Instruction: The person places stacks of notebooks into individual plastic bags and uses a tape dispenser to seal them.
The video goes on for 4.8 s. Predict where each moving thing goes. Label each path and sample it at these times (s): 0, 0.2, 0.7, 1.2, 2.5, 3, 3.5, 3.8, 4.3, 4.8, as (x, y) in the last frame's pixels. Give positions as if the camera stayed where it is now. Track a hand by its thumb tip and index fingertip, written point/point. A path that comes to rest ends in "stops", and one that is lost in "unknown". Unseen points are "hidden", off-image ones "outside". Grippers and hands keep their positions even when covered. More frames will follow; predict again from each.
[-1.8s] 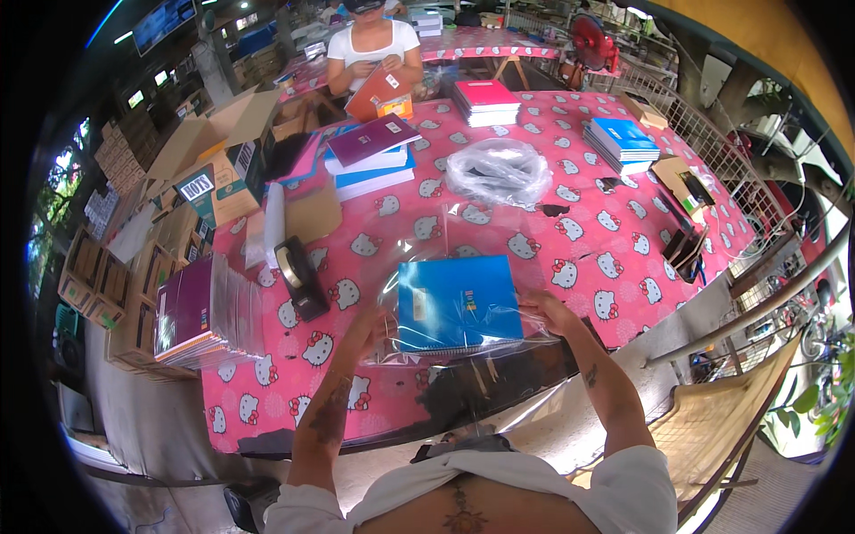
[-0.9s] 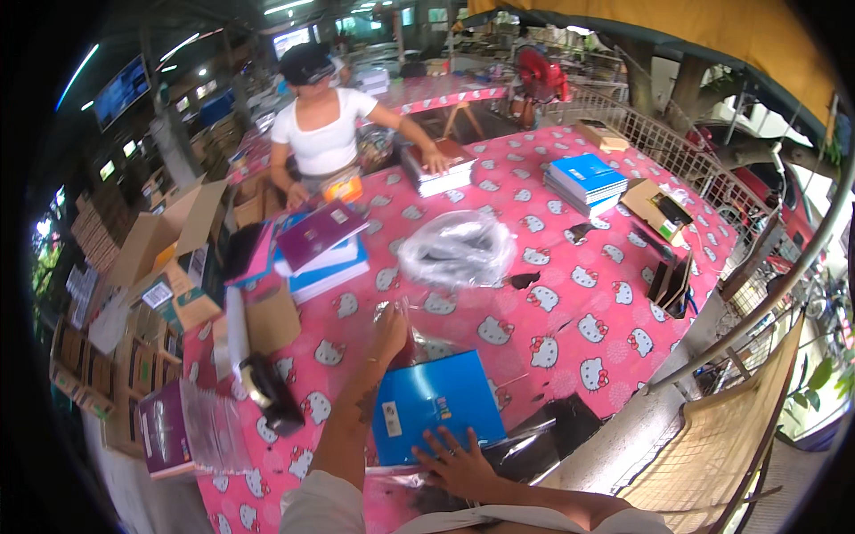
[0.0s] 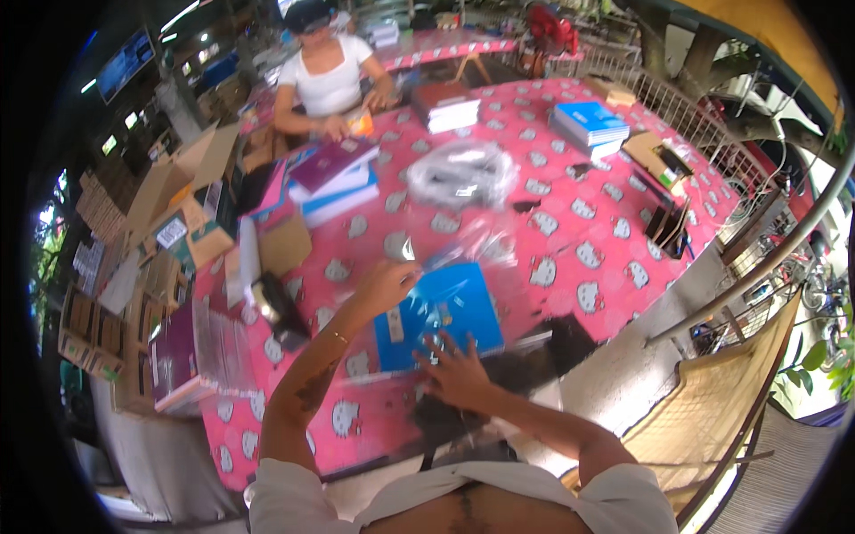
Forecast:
notebook stack with blue and purple covers: (437, 316) (437, 316) (437, 316) (437, 316) (437, 316) (437, 316) (436, 316) (425, 318) (413, 330) (413, 330)
clear plastic wrapping sheet: (440, 308) (434, 315) (437, 317) (425, 323) (431, 320) (434, 320) (435, 317) (424, 318) (417, 335) (418, 337)
left hand: (415, 278)/(417, 264) (430, 332)/(430, 322) (429, 332)/(433, 330) (423, 343)/(424, 325) (379, 337)/(377, 342) (435, 338)/(417, 348) (450, 357)/(454, 364) (400, 353)/(394, 350) (423, 436)/(393, 400) (436, 422)/(419, 394)
right hand: (427, 390)/(417, 354) (425, 385)/(419, 352) (439, 357)/(438, 325) (469, 343)/(469, 310) (461, 368)/(451, 336) (453, 372)/(446, 337) (432, 272)/(432, 267) (461, 295)/(457, 286) (498, 417)/(494, 364) (472, 399)/(470, 379)

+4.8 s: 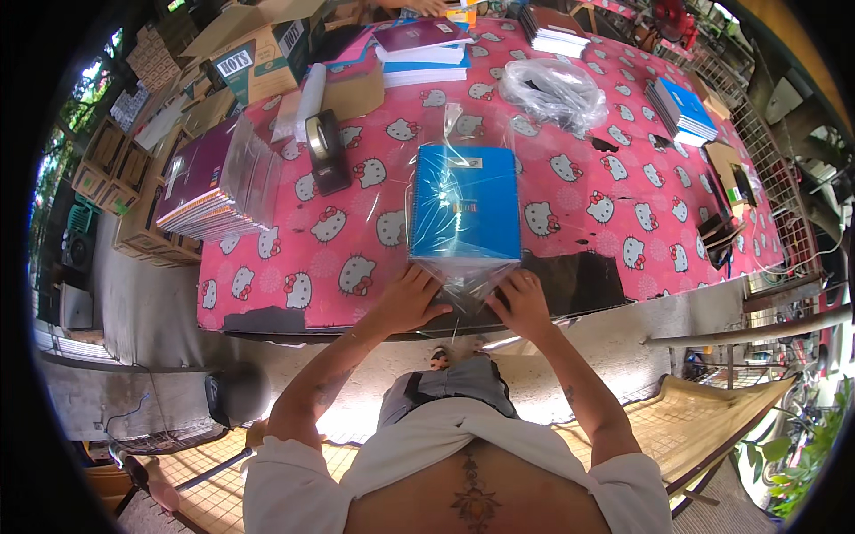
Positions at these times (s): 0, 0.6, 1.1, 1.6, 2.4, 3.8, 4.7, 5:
left hand: (447, 309)/(442, 274) (414, 259)/(404, 249) (422, 282)/(415, 254) (438, 293)/(439, 269) (449, 275)/(457, 266) (328, 179)/(333, 181) (451, 209)/(440, 193) (422, 185)/(412, 179)
right hand: (491, 299)/(497, 278) (510, 260)/(521, 255) (505, 282)/(506, 262) (487, 293)/(488, 268) (479, 284)/(486, 260) (486, 255)/(529, 213) (478, 248)/(522, 209) (499, 201)/(511, 190)

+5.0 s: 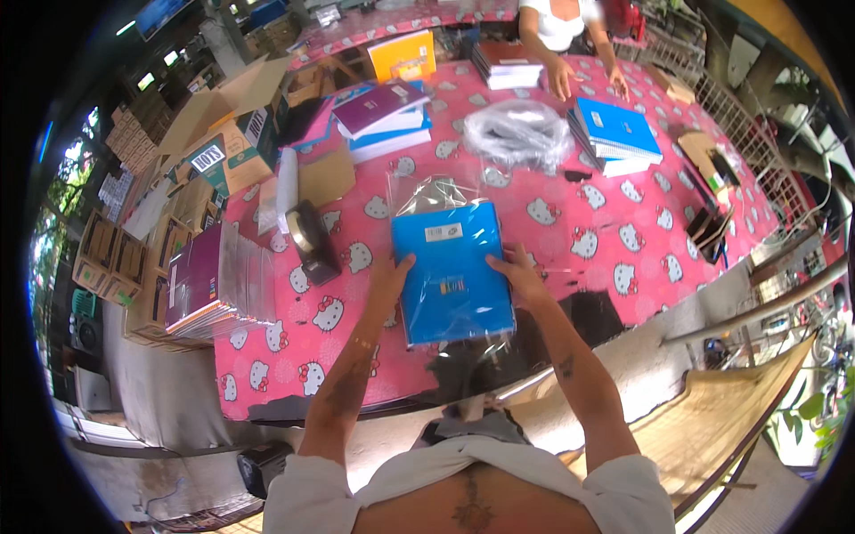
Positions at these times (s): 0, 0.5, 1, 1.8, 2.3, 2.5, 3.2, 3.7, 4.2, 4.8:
notebook stack with blue and purple covers: (452, 272) (447, 268) (376, 307) (363, 320) (388, 321) (387, 322) (415, 312) (416, 295) stops
clear plastic wrapping sheet: (450, 266) (445, 264) (371, 302) (352, 318) (378, 317) (379, 316) (410, 302) (412, 284) (415, 290) (410, 300)
left hand: (412, 259)/(401, 253) (406, 311)/(362, 288) (352, 335)/(309, 308) (316, 273)/(317, 274) (310, 262)/(312, 242) (321, 263)/(324, 253) (415, 270)/(421, 240) (384, 243)/(390, 214) (359, 236)/(378, 213) (370, 305)/(371, 264)
right hand: (487, 263)/(498, 247) (468, 299)/(482, 249) (409, 291)/(402, 250) (337, 320)/(326, 278) (334, 303)/(330, 269) (417, 324)/(404, 287) (458, 344)/(418, 292) (416, 226)/(407, 188) (416, 206)/(404, 181) (450, 308)/(424, 248)

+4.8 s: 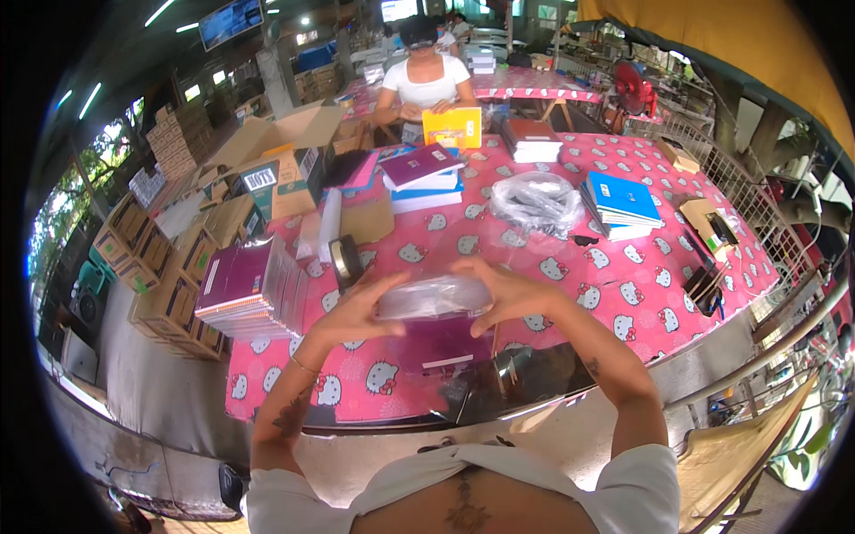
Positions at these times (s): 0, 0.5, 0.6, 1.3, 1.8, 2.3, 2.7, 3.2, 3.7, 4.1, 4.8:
notebook stack with blue and purple covers: (437, 320) (438, 324) (440, 324) (436, 323) (436, 323) (436, 323) (440, 319) (436, 316) (293, 297) (230, 264) (230, 268)
clear plastic wrapping sheet: (437, 316) (437, 317) (438, 317) (435, 316) (431, 319) (442, 312) (441, 318) (439, 318) (294, 297) (229, 264) (230, 268)
left hand: (402, 317)/(406, 285) (411, 307)/(408, 290) (415, 305)/(407, 277) (348, 283)/(344, 283) (332, 307)/(335, 312) (433, 264)/(425, 255) (437, 328)/(449, 325) (378, 338)/(367, 306) (266, 320)/(239, 314) (208, 273)/(203, 295) (466, 343)/(464, 315)
right hand: (470, 322)/(453, 274) (463, 306)/(459, 289) (462, 299)/(455, 276) (459, 285)/(457, 264) (456, 284)/(448, 257) (463, 286)/(448, 251) (461, 285)/(454, 248) (468, 313)/(472, 287) (432, 317)/(438, 283) (452, 376)/(458, 331) (655, 219)/(650, 234)

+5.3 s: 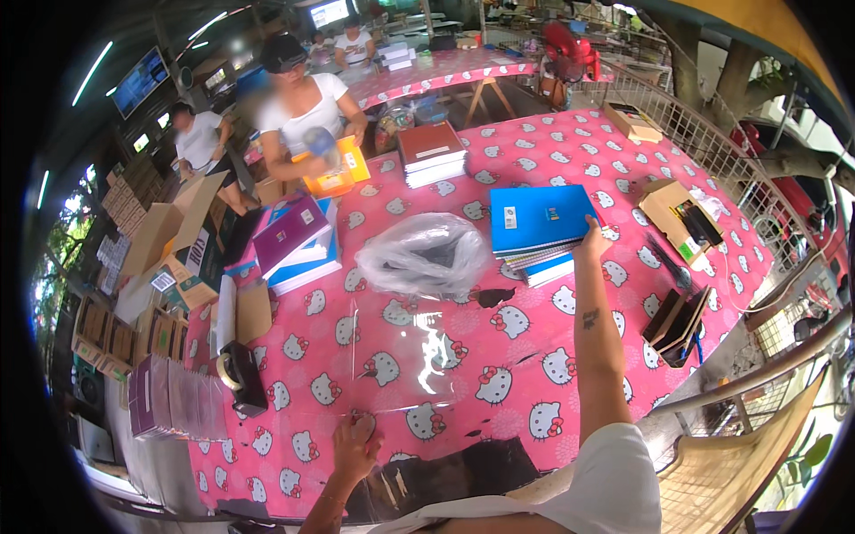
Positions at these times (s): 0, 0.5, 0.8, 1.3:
notebook stack with blue cover: (542, 223) (482, 292) outside outside
left hand: (382, 441)/(369, 417) (382, 394)/(339, 346) (339, 486)/(324, 433) (327, 482)/(291, 430)
right hand: (588, 213)/(599, 222) (528, 259)/(553, 192) (416, 496)/(415, 429) (371, 493)/(402, 436)

